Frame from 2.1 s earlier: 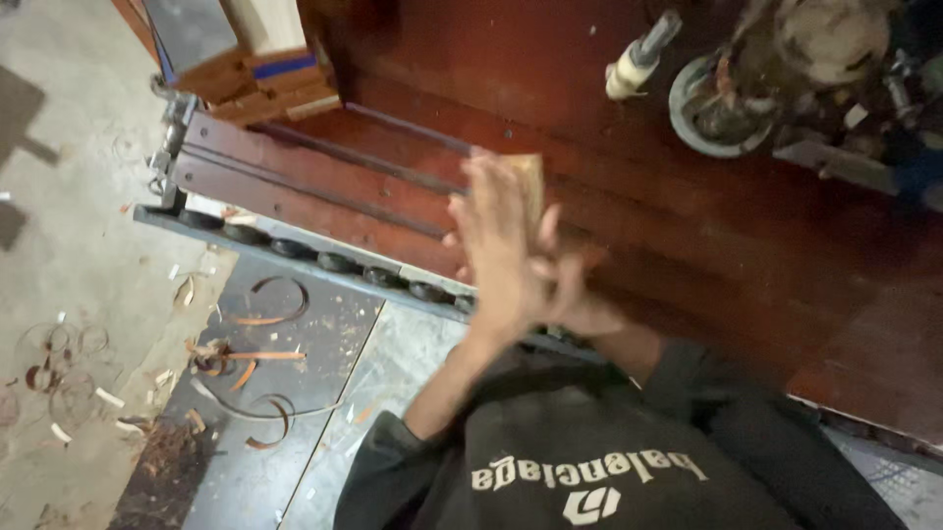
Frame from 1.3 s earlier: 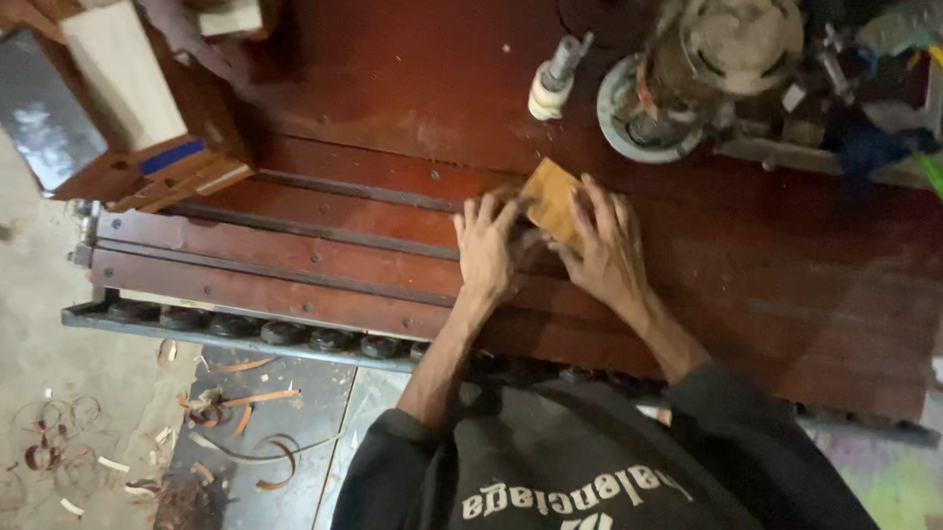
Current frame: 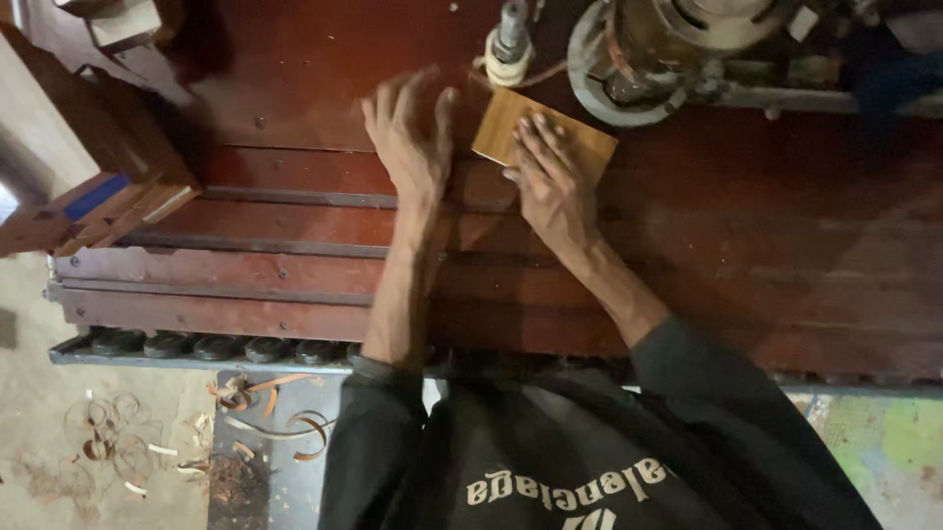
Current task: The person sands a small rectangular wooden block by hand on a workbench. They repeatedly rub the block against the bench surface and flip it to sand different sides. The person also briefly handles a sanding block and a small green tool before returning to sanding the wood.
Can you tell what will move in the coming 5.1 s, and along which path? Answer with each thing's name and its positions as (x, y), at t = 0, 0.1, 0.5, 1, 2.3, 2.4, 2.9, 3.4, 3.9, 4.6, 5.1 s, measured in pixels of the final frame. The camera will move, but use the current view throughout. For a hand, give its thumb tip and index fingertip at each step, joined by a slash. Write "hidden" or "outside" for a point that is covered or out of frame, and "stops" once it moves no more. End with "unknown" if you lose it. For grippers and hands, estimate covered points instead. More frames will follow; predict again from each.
brown wood-grain block: (545, 140) (522, 125) (449, 140) (465, 123) (465, 117) (493, 179) (492, 256) (498, 268) (594, 280) (624, 304) (657, 331)
left hand: (458, 88)/(442, 67) (457, 77)/(444, 47) (408, 112)/(409, 97) (449, 145)/(424, 99) (506, 161)/(448, 97) (541, 194)/(478, 160) (656, 316)/(628, 194) (621, 318)/(608, 225) (563, 258)/(581, 174) (851, 402)/(825, 199) (723, 332)/(690, 186)
right hand: (508, 170)/(517, 140) (485, 155)/(492, 125) (437, 176)/(432, 158) (500, 161)/(468, 168) (658, 354)/(672, 288) (626, 356)/(658, 279) (569, 297)/(580, 284) (578, 305)/(577, 282) (579, 303)/(574, 289) (590, 313)/(584, 280) (674, 335)/(679, 264)

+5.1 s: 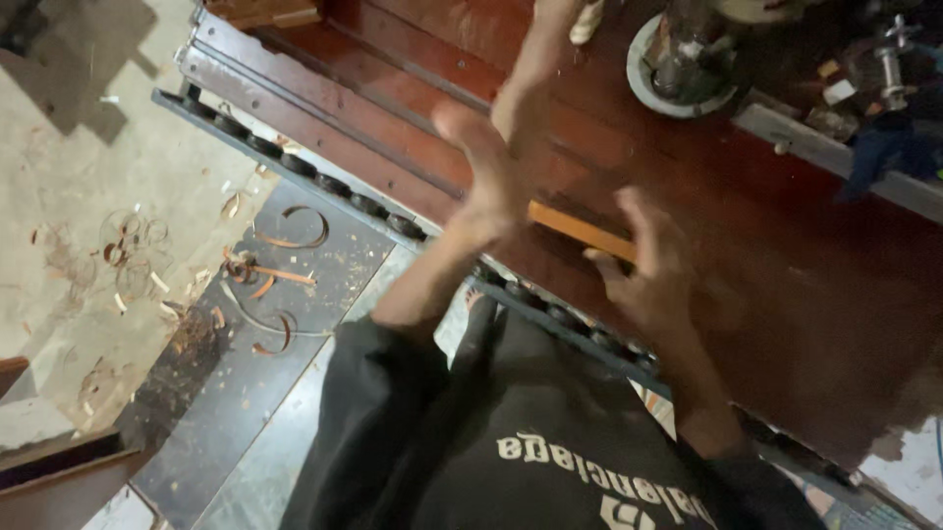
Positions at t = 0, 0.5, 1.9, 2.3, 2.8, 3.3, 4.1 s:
brown wood-grain block: (582, 231) (607, 249) (618, 380) (625, 383) (613, 237) (571, 224) hidden
left hand: (621, 213)/(649, 104) (591, 231)/(603, 116) (610, 390)/(653, 333) (585, 359)/(605, 334) (598, 168)/(587, 160) (719, 309)/(768, 232) (692, 246)/(731, 172)
right hand: (599, 254)/(627, 195) (613, 273)/(654, 221) (652, 391)/(663, 341) (646, 411)/(650, 370) (618, 264)/(644, 249) (597, 274)/(614, 245) (616, 260)/(674, 218)

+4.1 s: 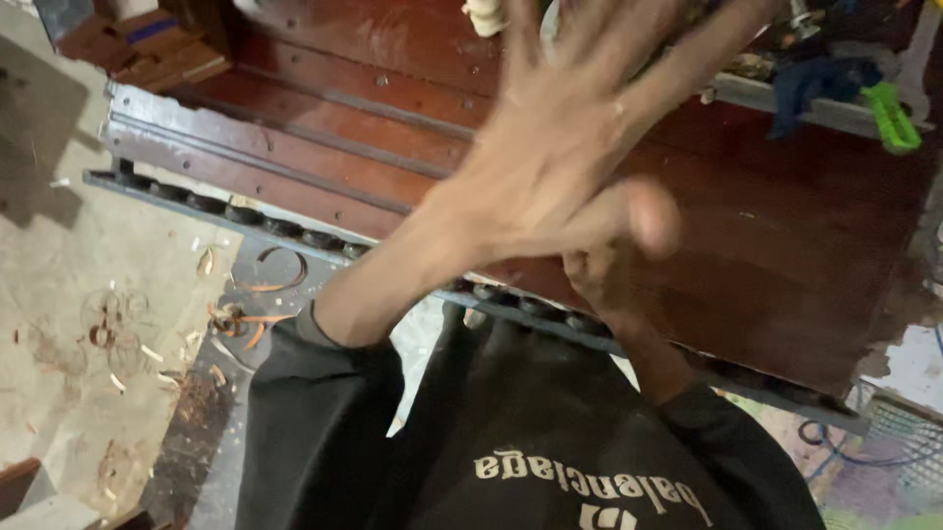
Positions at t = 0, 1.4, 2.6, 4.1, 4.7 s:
brown wood-grain block: hidden (583, 206) (551, 193) (493, 204) (536, 207)
left hand: (623, 206)/(652, 126) (568, 218)/(571, 201) (532, 182)/(559, 171) (665, 235)/(659, 138) (681, 249)/(665, 155)
right hand: (568, 233)/(616, 181) (592, 138)/(589, 104) (569, 212)/(586, 212) (541, 238)/(560, 216) (557, 231)/(577, 203)

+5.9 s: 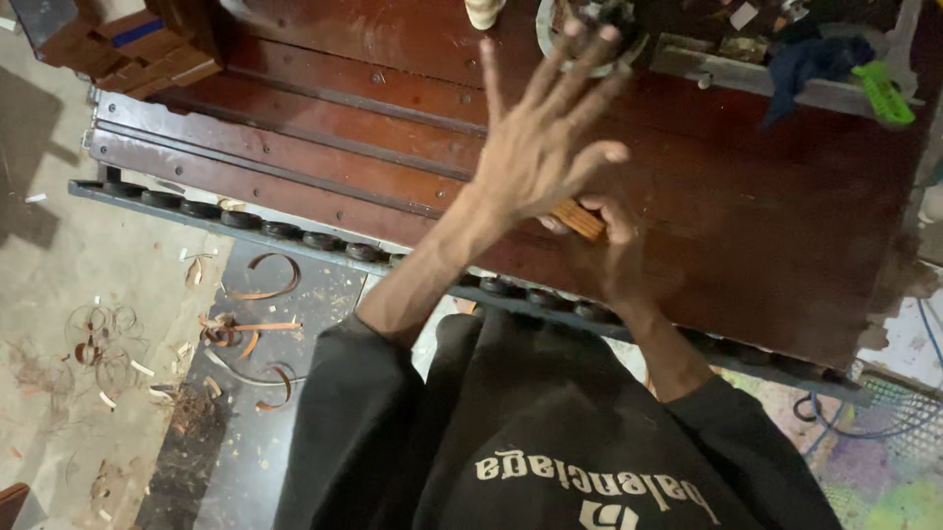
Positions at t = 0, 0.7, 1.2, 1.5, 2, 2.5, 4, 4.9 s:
brown wood-grain block: (578, 219) (577, 215) (473, 345) (258, 113) outside stops
pale cream wooden block: hidden hidden hidden outside outside outside (516, 169) (548, 203)
green-handled metal scraper: (881, 93) (881, 93) (881, 93) (881, 93) (881, 93) (881, 93) (881, 93) (859, 50)
left hand: (630, 148)/(619, 62) (535, 227)/(528, 135) (427, 308)/(431, 304) (278, 179)/(254, 173) (280, 150)/(257, 145) (333, 63)/(326, 45) (395, 188)/(400, 181) (381, 163)/(377, 159)
right hand: (558, 217)/(571, 201) (594, 251)/(593, 205) (507, 335)/(484, 303) (301, 112)/(313, 71) (186, 6)/(198, 6) (470, 188)/(487, 204) (492, 194)/(520, 127) (860, 98)/(898, 39)

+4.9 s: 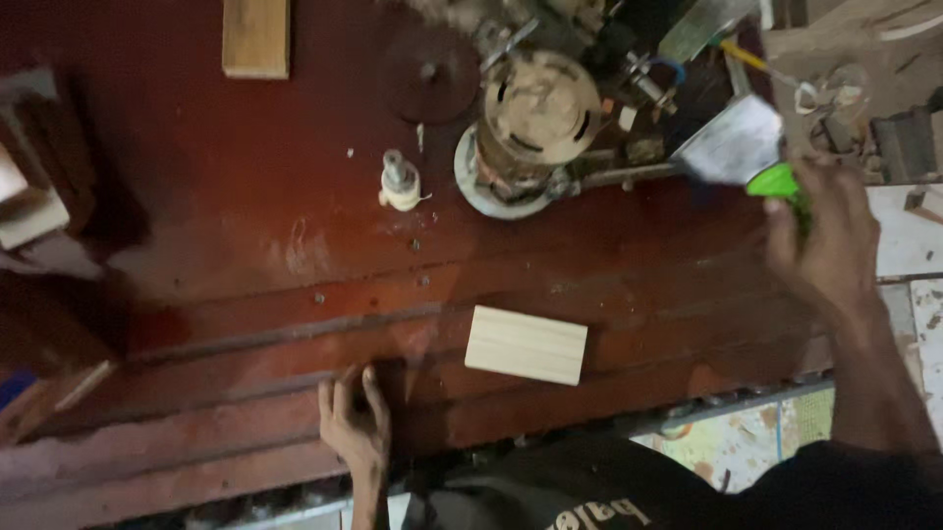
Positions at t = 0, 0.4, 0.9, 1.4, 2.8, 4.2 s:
green-handled metal scraper: (759, 162) (530, 255) (438, 214) (415, 218) (738, 315) (864, 267)
dark blue cloth: (729, 123) (729, 123) (729, 123) (729, 123) (729, 123) (777, 229)
left hand: (366, 366)/(359, 362) (341, 374)/(335, 367) (315, 394)/(302, 394) (309, 385)/(292, 385) (487, 368)/(479, 357) (831, 210)/(801, 208)
right hand: (781, 204)/(793, 161) (567, 282)/(554, 255) (512, 241)/(488, 220) (490, 235)/(462, 219) (710, 330)/(730, 295) (825, 289)/(824, 277)

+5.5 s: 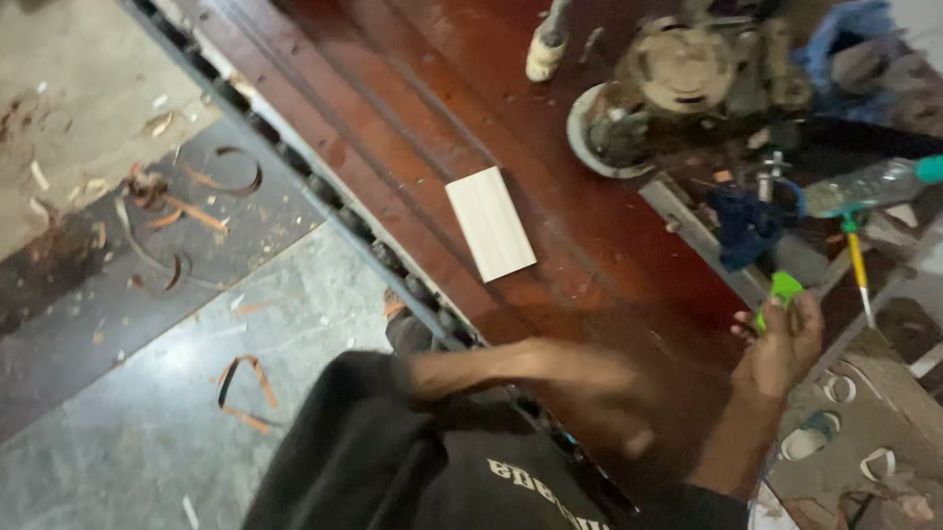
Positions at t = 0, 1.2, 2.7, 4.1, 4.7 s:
pale cream wooden block: (491, 224) (481, 216) (555, 222) (500, 56) (489, 124)
green-handled metal scraper: (776, 294) (730, 315) stops
left hand: (625, 437)/(629, 425) (370, 304)/(379, 309) (489, 171)/(494, 154) (486, 91)/(467, 31) (478, 170)/(495, 95)
right hand: (774, 302)/(789, 293) (469, 254)/(503, 230) (517, 228)/(545, 210) (495, 176)/(474, 148) (481, 302)/(527, 268)

